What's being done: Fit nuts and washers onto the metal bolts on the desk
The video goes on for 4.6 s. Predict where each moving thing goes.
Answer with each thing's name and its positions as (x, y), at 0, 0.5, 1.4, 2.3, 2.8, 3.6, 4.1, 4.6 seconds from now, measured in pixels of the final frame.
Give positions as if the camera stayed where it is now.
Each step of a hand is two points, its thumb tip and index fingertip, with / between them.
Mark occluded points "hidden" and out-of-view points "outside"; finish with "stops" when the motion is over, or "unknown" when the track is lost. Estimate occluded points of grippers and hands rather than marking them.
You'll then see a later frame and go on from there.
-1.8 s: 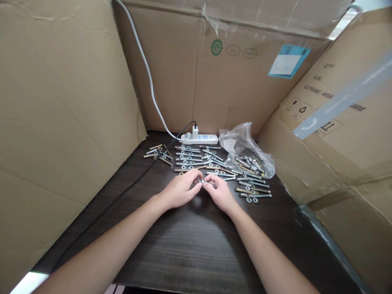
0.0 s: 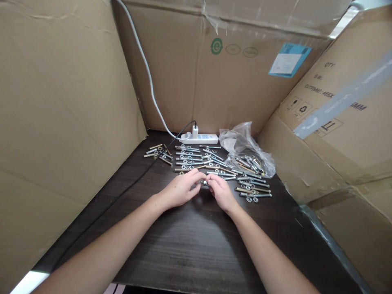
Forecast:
silver bolt: (206, 184) (205, 185) (203, 180) (204, 180) (203, 180) (202, 175) (261, 164) (258, 161)
silver hex nut: (205, 183) (204, 184) (202, 180) (204, 179) (203, 180) (199, 173) hidden hidden
left hand: (200, 186)/(207, 184) (203, 184)/(203, 186) (202, 182)/(204, 182) (201, 185)/(206, 180) (203, 182)/(204, 185) (196, 177)/(200, 172) (194, 178)/(198, 177) (194, 178)/(198, 177)
right hand: (208, 181)/(208, 186) (207, 182)/(208, 188) (205, 181)/(202, 184) (206, 181)/(204, 184) (206, 182)/(205, 185) (207, 180)/(205, 180) (261, 164)/(261, 166) (259, 162)/(259, 163)

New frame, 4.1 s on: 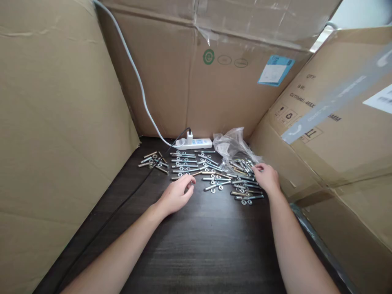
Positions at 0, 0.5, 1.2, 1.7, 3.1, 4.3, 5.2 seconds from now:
left hand: (192, 187)/(196, 186) (192, 187)/(195, 186) (193, 188)/(197, 187) (193, 189)/(197, 188) (194, 191)/(197, 191) stops
right hand: (254, 167)/(254, 169) (252, 165)/(251, 165) (251, 166)/(252, 170) (244, 165)/(244, 166) (237, 168)/(238, 168) (245, 162)/(246, 163) (231, 182)/(228, 181)

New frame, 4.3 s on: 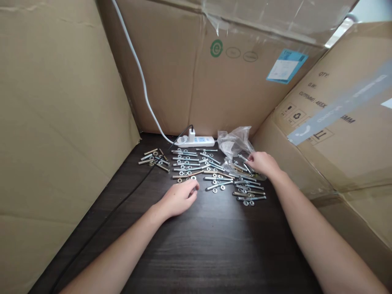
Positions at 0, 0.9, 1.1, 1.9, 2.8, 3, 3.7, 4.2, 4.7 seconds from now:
long silver bolt: (219, 185) (219, 185) (219, 185) (219, 183) (207, 183) (206, 181) (203, 181) (208, 185) (212, 189)
left hand: (194, 192)/(197, 193) (197, 193)/(200, 193) (208, 194)/(208, 190) (213, 188)/(213, 185) (215, 184)/(217, 189) (213, 180)/(213, 187) (213, 181)/(206, 194) (215, 187)/(200, 195) (216, 193)/(204, 201)
right hand: (248, 162)/(248, 163) (234, 182)/(230, 181) (236, 184)/(231, 183) (227, 184)/(223, 181) (217, 194)/(211, 187) (227, 185)/(222, 182) (218, 194)/(216, 192) (219, 190)/(218, 193) (222, 191)/(218, 190)

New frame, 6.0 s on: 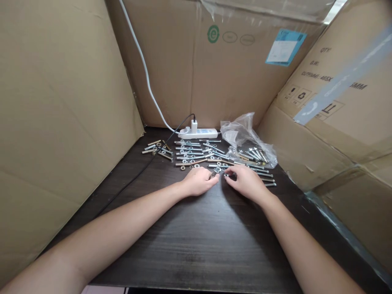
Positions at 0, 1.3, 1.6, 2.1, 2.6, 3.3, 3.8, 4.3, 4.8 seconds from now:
silver hex nut: (227, 175) (219, 170) stops
right hand: (227, 177)/(226, 176) (222, 174)/(221, 171) (221, 175)/(223, 175) (225, 172)/(219, 171) (225, 173)/(218, 169) (224, 173)/(218, 170) (225, 173)/(218, 170) (226, 174)/(219, 169) (224, 175)/(222, 170)

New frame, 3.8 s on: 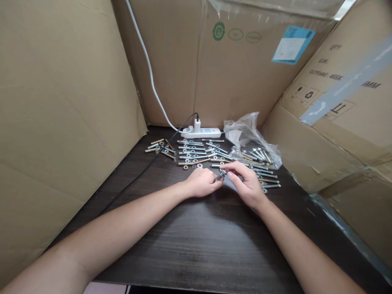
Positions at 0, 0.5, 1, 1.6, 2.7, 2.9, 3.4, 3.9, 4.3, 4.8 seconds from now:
right hand: (229, 173)/(221, 169) (230, 174)/(222, 169) (227, 175)/(225, 170) (226, 175)/(226, 174) (228, 174)/(227, 174) (228, 173)/(223, 166) (226, 175)/(225, 171) (224, 176)/(226, 177) (228, 177)/(227, 177) (227, 177)/(223, 174)

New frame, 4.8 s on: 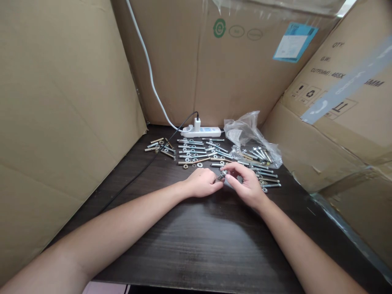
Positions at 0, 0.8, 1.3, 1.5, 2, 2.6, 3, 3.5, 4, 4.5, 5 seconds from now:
right hand: (227, 176)/(223, 173) (225, 176)/(234, 186) (226, 178)/(235, 186) (226, 178)/(227, 180) (227, 178)/(232, 182) (224, 177)/(235, 186) (228, 175)/(231, 182) stops

